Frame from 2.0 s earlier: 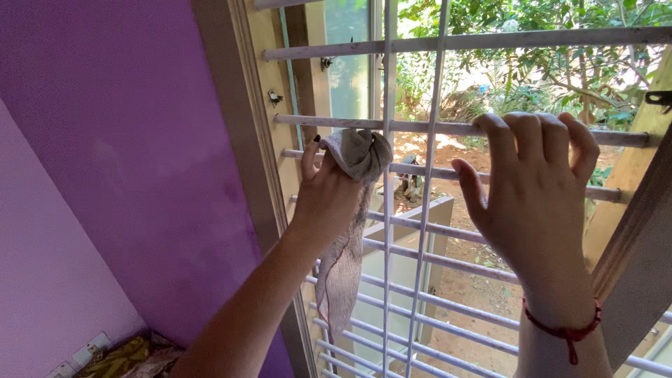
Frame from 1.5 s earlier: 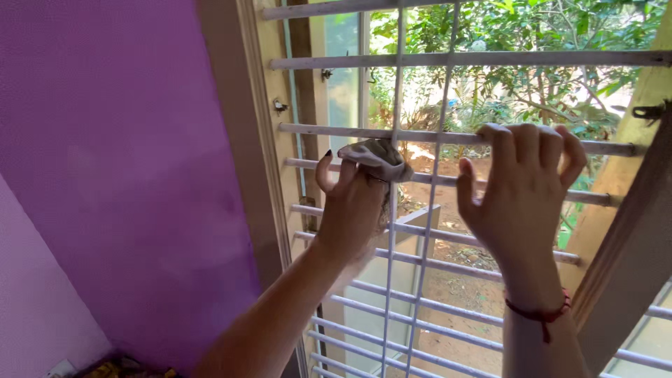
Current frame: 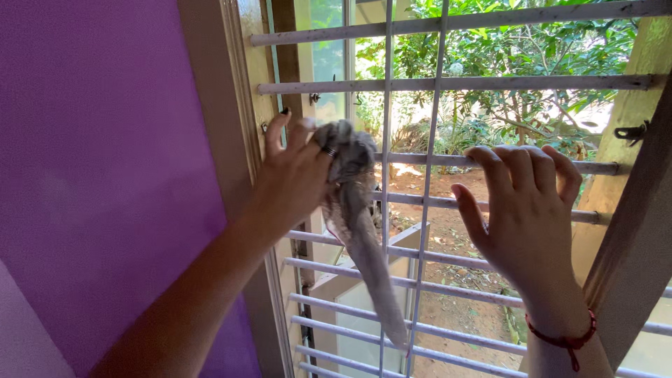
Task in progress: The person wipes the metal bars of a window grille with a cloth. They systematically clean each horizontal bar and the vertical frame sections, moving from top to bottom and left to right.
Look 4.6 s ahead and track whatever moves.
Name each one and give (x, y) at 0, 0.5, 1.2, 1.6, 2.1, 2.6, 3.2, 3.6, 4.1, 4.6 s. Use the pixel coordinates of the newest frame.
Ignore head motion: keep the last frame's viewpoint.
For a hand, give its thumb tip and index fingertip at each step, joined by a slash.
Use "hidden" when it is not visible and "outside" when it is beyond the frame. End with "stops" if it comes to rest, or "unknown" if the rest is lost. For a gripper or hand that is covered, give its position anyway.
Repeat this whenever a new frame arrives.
grey cleaning cloth: (352, 173) (375, 187) (290, 167) (290, 165) (278, 185) (334, 171) (277, 152) (273, 162) (324, 94) (334, 112)
left hand: (327, 176)/(319, 164) (356, 171)/(357, 162) (279, 170)/(269, 169) (261, 178)/(268, 160) (262, 216)/(267, 194) (332, 188)/(333, 150) (262, 188)/(256, 160) (269, 195)/(259, 169) (265, 204)/(265, 171) (349, 181)/(342, 153)
right hand: (458, 184)/(478, 153) (456, 184)/(475, 156) (461, 188)/(481, 153) (462, 189)/(480, 152) (415, 236)/(421, 207) (334, 205)/(324, 152) (288, 134)/(285, 115) (289, 148)/(291, 124) (324, 112)/(327, 80) (337, 102)/(327, 68)

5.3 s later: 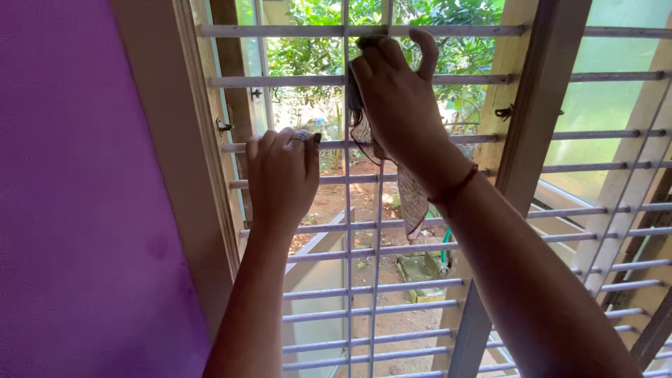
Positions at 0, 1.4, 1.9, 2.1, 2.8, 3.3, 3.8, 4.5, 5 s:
grey cleaning cloth: (359, 105) (377, 133) (428, 89) (439, 105) (469, 107) (435, 130) (466, 157) (473, 160) (429, 168)
left hand: (315, 138)/(307, 150) (316, 138)/(309, 139) (352, 128)/(338, 138) (360, 135)/(345, 143) (353, 130)/(342, 136) (353, 130)/(340, 135) (356, 134)/(343, 136) (357, 136)/(344, 138) (346, 131)/(337, 133)
right hand: (363, 79)/(360, 70) (375, 134)/(390, 120) (410, 90)/(410, 68) (446, 84)/(442, 78) (484, 86)/(482, 55) (420, 135)/(420, 125) (475, 140)/(467, 116) (479, 157)/(484, 120) (403, 176)/(401, 167)

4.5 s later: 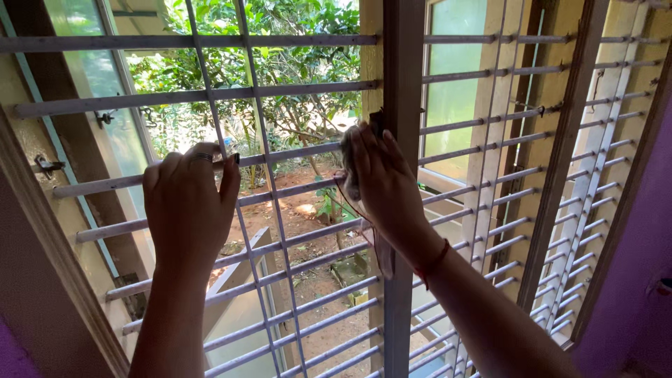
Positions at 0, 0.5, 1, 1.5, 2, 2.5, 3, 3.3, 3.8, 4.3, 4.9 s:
grey cleaning cloth: (354, 170) (319, 181) (322, 196) (349, 203) (327, 234) (338, 240) (316, 249) (286, 230) (284, 222) (294, 286) (293, 203)
left hand: (233, 158)/(220, 160) (222, 152)/(212, 155) (223, 152)/(216, 164) (227, 155)/(219, 160) (220, 155)/(214, 163) (221, 160)/(219, 166) (227, 157)/(220, 158) (231, 155)/(222, 153) (226, 154)/(219, 146) (276, 300)/(267, 276) (316, 210)/(295, 193)
right hand: (359, 167)/(356, 133) (295, 191)/(292, 183) (321, 194)/(321, 177) (349, 196)/(332, 171) (325, 252)/(312, 222) (337, 239)/(334, 220) (317, 261)/(309, 234) (270, 223)/(274, 222) (271, 223)/(271, 209) (297, 326)/(283, 259) (339, 201)/(338, 181)

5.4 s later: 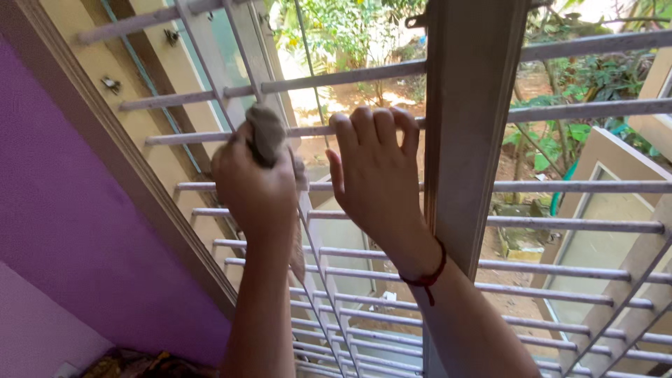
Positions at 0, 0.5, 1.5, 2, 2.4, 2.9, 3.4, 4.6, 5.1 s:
grey cleaning cloth: (269, 142) (276, 139) (297, 182) (274, 208) (260, 161) (249, 147) (302, 200) (238, 184) (191, 125)
left hand: (280, 143)/(256, 126) (287, 136)/(273, 124) (286, 145)/(303, 90) (265, 183)/(281, 137) (263, 123)/(285, 66) (252, 106)/(240, 82) (290, 191)/(304, 117) (225, 167)/(234, 157) (212, 121)/(166, 102)
right hand: (332, 155)/(338, 124) (348, 157)/(352, 117) (370, 163)/(372, 114) (371, 166)/(374, 115) (370, 168)/(376, 118) (372, 170)/(378, 115) (368, 167)/(375, 111) (362, 168)/(367, 121) (355, 165)/(357, 125)

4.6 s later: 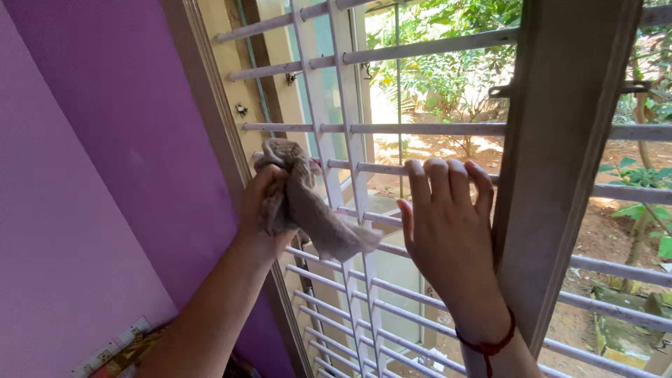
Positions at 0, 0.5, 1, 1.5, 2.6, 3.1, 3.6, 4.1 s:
grey cleaning cloth: (297, 194) (273, 141) (292, 179) (296, 177) (313, 235) (285, 231) (368, 229) (355, 262)
left hand: (290, 178)/(300, 172) (289, 140)/(260, 121) (319, 139)/(278, 98) (308, 163)/(286, 115) (325, 203)/(291, 155) (252, 206)/(214, 185) (369, 223)/(363, 201) (343, 252)/(327, 228)
right hand: (401, 204)/(413, 162) (396, 200)/(403, 164) (382, 193)/(399, 167) (384, 187)/(398, 172) (386, 191)/(396, 165) (391, 196)/(399, 165) (399, 199)/(405, 156) (361, 264)/(372, 208)

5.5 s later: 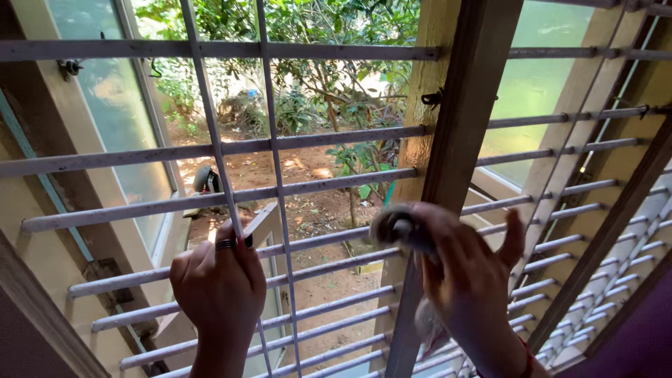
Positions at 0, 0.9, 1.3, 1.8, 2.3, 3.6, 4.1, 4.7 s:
grey cleaning cloth: (407, 236) (387, 231) (313, 264) (371, 272) (325, 301) (388, 300) (381, 260) (387, 259)
left hand: (241, 234)/(236, 225) (240, 237)/(238, 224) (242, 241)/(239, 222) (242, 239)/(234, 221) (245, 237)/(234, 215) (245, 238)/(231, 220) (249, 236)/(232, 212) (243, 226)/(226, 201)
right hand: (420, 240)/(418, 208) (400, 248)/(390, 205) (323, 253)/(303, 233) (392, 296)/(376, 251) (313, 277)/(315, 280) (410, 309)/(388, 277) (401, 260)/(381, 234) (416, 251)/(398, 243)

